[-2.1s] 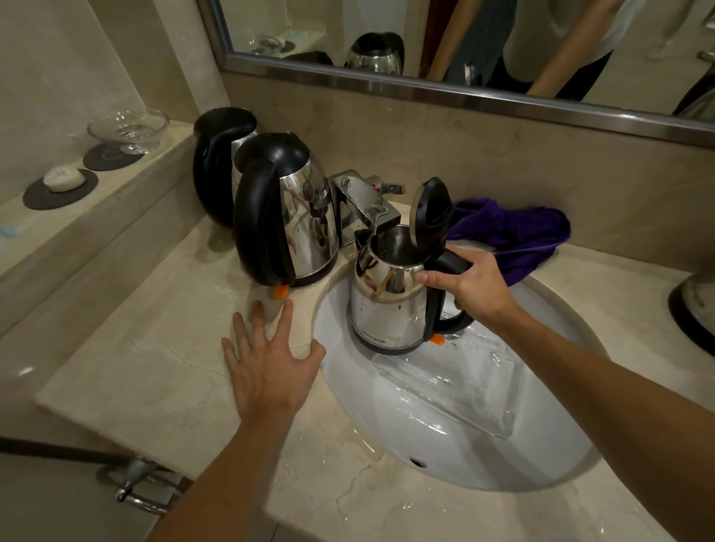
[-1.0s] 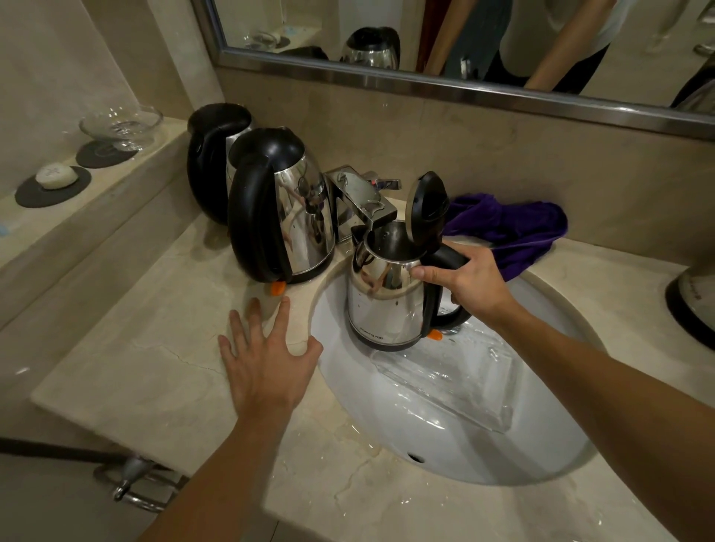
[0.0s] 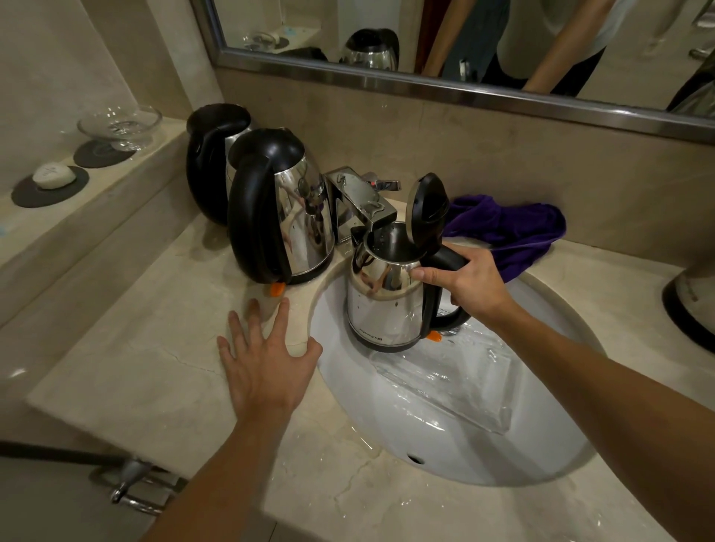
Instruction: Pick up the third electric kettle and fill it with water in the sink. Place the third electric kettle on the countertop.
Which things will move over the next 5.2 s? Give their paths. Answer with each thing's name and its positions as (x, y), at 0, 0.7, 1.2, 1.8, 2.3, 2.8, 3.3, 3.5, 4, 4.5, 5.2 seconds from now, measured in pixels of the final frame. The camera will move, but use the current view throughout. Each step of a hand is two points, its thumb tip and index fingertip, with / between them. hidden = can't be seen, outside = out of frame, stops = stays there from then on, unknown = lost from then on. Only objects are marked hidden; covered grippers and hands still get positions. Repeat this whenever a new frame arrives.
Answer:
steel electric kettle with black handle: (394, 285) (394, 285) (395, 283) (392, 284) (393, 283) (392, 281) (398, 280) (398, 280) (399, 279) (416, 283) (422, 296)
chrome faucet with lever: (361, 194) (361, 194) (361, 194) (361, 194) (361, 194) (361, 194) (361, 194) (370, 211) (373, 212) (358, 179) (358, 179)
left hand: (313, 332)/(278, 292) (313, 333)/(279, 293) (312, 335)/(279, 295) (312, 336)/(279, 293) (311, 336)/(279, 296) (312, 339)/(281, 298) (372, 166)/(383, 142) (396, 173)/(398, 162) (410, 164)/(397, 176) (449, 208)/(435, 185) (417, 199)/(401, 211)
right hand: (415, 271)/(420, 257) (415, 271)/(421, 259) (415, 271)/(421, 254) (412, 270)/(415, 241) (415, 270)/(417, 247) (415, 270)/(419, 243) (416, 270)/(424, 242) (415, 267)/(426, 241) (417, 268)/(426, 236) (431, 288)/(451, 251) (466, 299)/(491, 226)

